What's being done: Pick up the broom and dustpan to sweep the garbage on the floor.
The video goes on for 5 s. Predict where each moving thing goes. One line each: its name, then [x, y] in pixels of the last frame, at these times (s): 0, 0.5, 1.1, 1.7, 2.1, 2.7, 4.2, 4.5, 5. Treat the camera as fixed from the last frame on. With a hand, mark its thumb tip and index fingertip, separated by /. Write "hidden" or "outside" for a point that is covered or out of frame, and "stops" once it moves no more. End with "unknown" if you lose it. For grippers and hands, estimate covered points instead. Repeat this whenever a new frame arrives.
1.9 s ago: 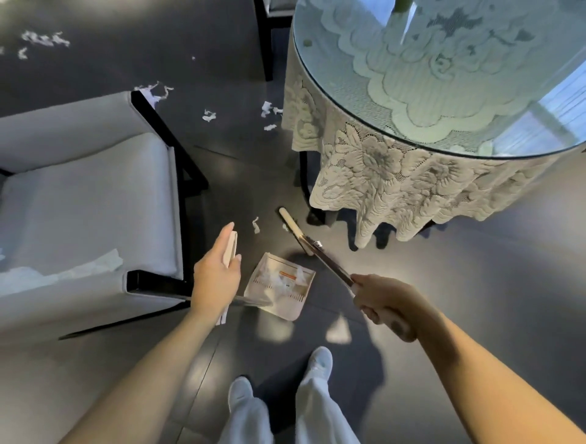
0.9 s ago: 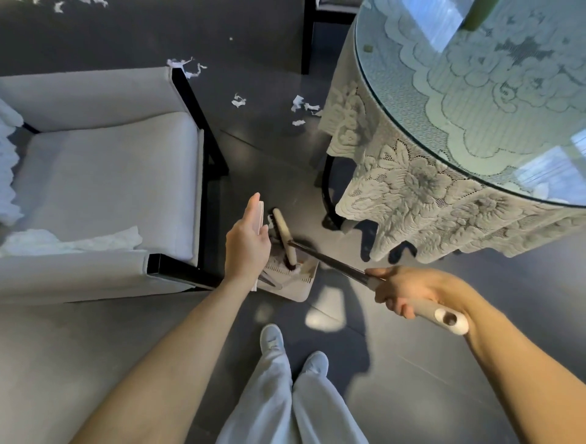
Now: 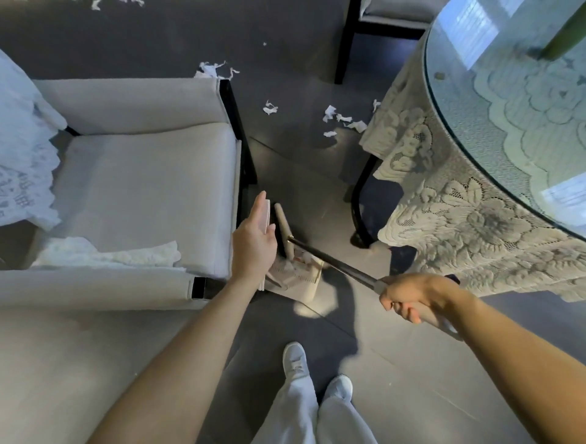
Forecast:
broom with metal shaft and white grip: [334, 263] [346, 180] [367, 51] [366, 8] [355, 36] [390, 8] outside outside outside
beige long-handled dustpan: [293, 277] [296, 195] [311, 66] [312, 21] [324, 14] outside outside outside outside
left hand: [271, 226]/[259, 192] [273, 163]/[263, 127] [289, 40]/[286, 6] outside outside outside outside outside outside
right hand: [391, 308]/[380, 302] [403, 227]/[386, 221] [398, 78]/[389, 79] [372, 27]/[375, 34] [373, 51]/[372, 56] [394, 21]/[398, 30] outside/[379, 11] outside/[353, 12] outside

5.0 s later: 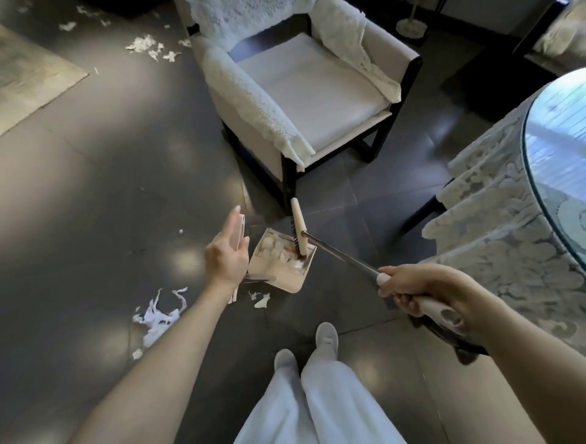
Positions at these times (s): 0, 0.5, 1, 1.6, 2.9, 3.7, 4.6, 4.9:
broom with metal shaft and white grip: [342, 256] [294, 255] [323, 256] [309, 275] [180, 285] [120, 282] [82, 389] [95, 413]
beige long-handled dustpan: [279, 262] [255, 281] [320, 332] [333, 366] [206, 354] [116, 319] [107, 430] outside
pile of torn white paper scraps: [157, 320] [157, 320] [157, 320] [157, 320] [157, 320] [79, 352] outside outside
left hand: [244, 240]/[234, 208] [210, 274]/[182, 247] [276, 362]/[236, 355] [289, 399]/[247, 399] [149, 400]/[98, 429] [59, 377]/[5, 415] outside outside
right hand: [382, 293]/[372, 284] [344, 272]/[336, 268] [371, 248]/[358, 243] [349, 271]/[344, 263] [222, 253]/[216, 255] [149, 244]/[148, 252] [108, 337]/[111, 342] [106, 347]/[105, 364]

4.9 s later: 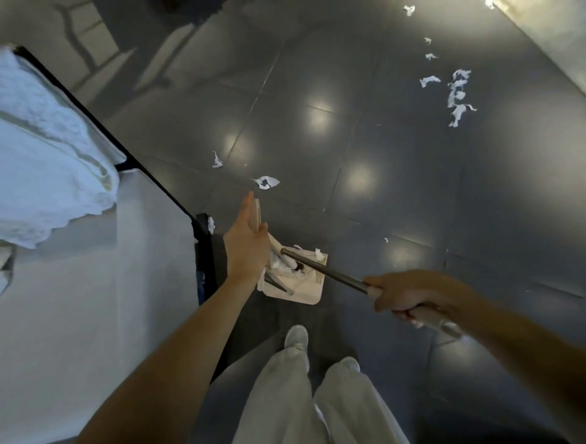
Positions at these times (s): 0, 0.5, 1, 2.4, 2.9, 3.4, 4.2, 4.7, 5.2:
broom with metal shaft and white grip: [326, 271] [331, 168] [301, 78] [311, 80] [246, 75] [146, 71] [226, 76] [270, 68] [273, 94]
beige long-handled dustpan: [293, 277] [289, 199] [290, 138] [345, 119] [291, 117] [221, 85] [245, 83] [312, 102] [298, 108]
pile of torn white paper scraps: [285, 260] [270, 207] [258, 197] [292, 206] [252, 207] [228, 192] [236, 192] [274, 210] [272, 214]
left hand: [264, 222]/[245, 190] [248, 176]/[223, 148] [240, 126]/[217, 104] [316, 150]/[286, 147] [259, 139]/[227, 135] [210, 115]/[180, 118] [233, 111]/[204, 113] [297, 126]/[271, 130] [298, 137]/[273, 140]
right hand: [376, 307]/[360, 288] [374, 187]/[362, 177] [337, 83]/[324, 84] [344, 56]/[317, 66] [274, 53]/[252, 64] [166, 52]/[164, 65] [246, 49]/[239, 63] [290, 39]/[268, 57] [287, 64]/[269, 82]

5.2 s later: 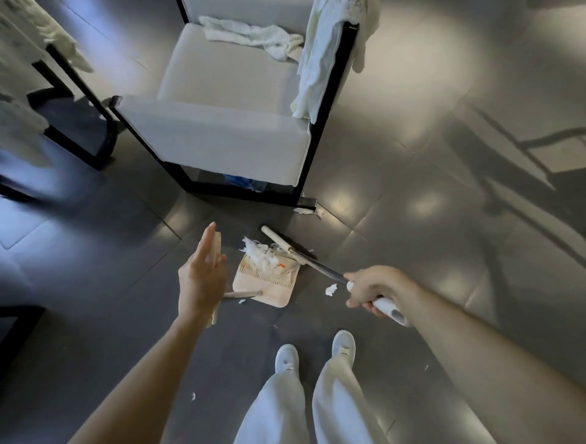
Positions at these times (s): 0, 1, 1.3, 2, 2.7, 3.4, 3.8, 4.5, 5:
broom with metal shaft and white grip: [322, 269] [393, 248] [427, 224] [421, 143] [455, 160] [470, 222] [434, 277] [383, 284] [423, 343]
beige long-handled dustpan: [266, 277] [350, 283] [374, 279] [408, 200] [412, 200] [421, 316] [426, 342] [388, 379] [394, 396]
pile of torn white paper scraps: [264, 256] [341, 260] [362, 257] [391, 187] [395, 189] [406, 294] [408, 322] [366, 355] [371, 384]
left hand: [219, 257]/[213, 223] [300, 263]/[285, 233] [320, 258]/[306, 227] [364, 203]/[345, 177] [370, 195]/[351, 169] [369, 306]/[353, 277] [368, 369]/[342, 351] [330, 414]/[299, 399] [332, 422]/[302, 406]
right hand: [351, 299]/[349, 274] [438, 267]/[416, 242] [469, 250]/[452, 234] [456, 154]/[442, 153] [506, 166]/[498, 166] [524, 239]/[491, 223] [485, 290]/[454, 281] [445, 291]/[409, 279] [501, 339]/[441, 323]

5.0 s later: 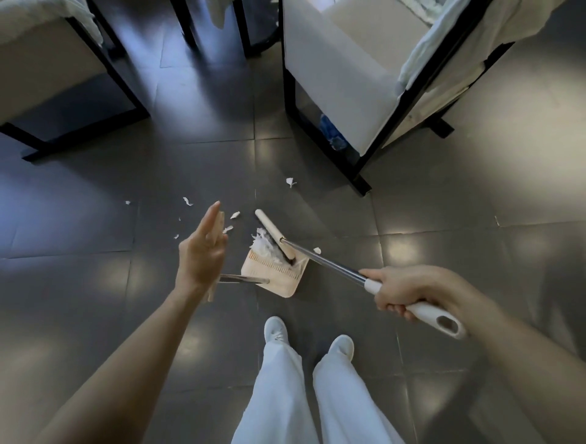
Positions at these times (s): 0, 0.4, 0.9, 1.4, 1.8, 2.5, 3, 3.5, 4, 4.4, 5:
broom with metal shaft and white grip: [326, 263] [341, 287] [292, 287] [288, 246] [325, 152] [301, 175] [240, 165] [218, 219] [224, 201] [215, 227] [6, 173]
beige long-handled dustpan: [274, 269] [254, 312] [240, 309] [241, 260] [272, 196] [265, 193] [201, 229] [172, 244] [173, 249] [169, 247] outside
pile of torn white paper scraps: [266, 247] [259, 286] [241, 285] [231, 241] [263, 182] [250, 182] [189, 217] [159, 232] [158, 234] [158, 237] outside
left hand: [223, 236]/[214, 204] [206, 278]/[203, 244] [205, 256]/[199, 224] [209, 225]/[196, 192] [232, 182]/[213, 154] [224, 176]/[199, 148] [151, 236]/[114, 212] [122, 231]/[88, 209] [134, 244]/[96, 210] [129, 230]/[100, 202] outside
right hand: [382, 302]/[354, 270] [391, 338]/[371, 295] [325, 328]/[314, 299] [339, 276]/[316, 249] [372, 170]/[349, 153] [357, 173]/[331, 172] [291, 163]/[271, 160] [265, 217]/[259, 217] [281, 202]/[270, 199] [260, 239]/[252, 226] [55, 186]/[64, 169]

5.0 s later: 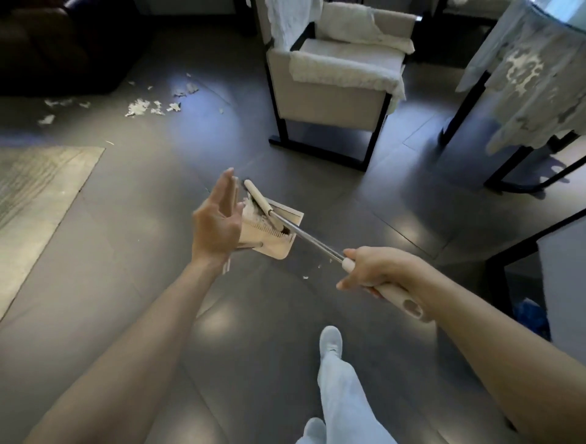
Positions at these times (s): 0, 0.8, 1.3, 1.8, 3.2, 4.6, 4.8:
broom with metal shaft and white grip: [311, 240] [152, 56] outside outside outside outside outside
beige long-handled dustpan: [268, 233] [114, 47] outside outside outside outside outside
pile of torn white paper scraps: [255, 212] [93, 31] outside outside hidden outside outside
left hand: [240, 207]/[231, 169] [81, 20]/outside outside outside outside outside outside
right hand: [336, 285]/[342, 260] [170, 75]/[179, 73] [130, 5]/[141, 5] outside outside outside outside

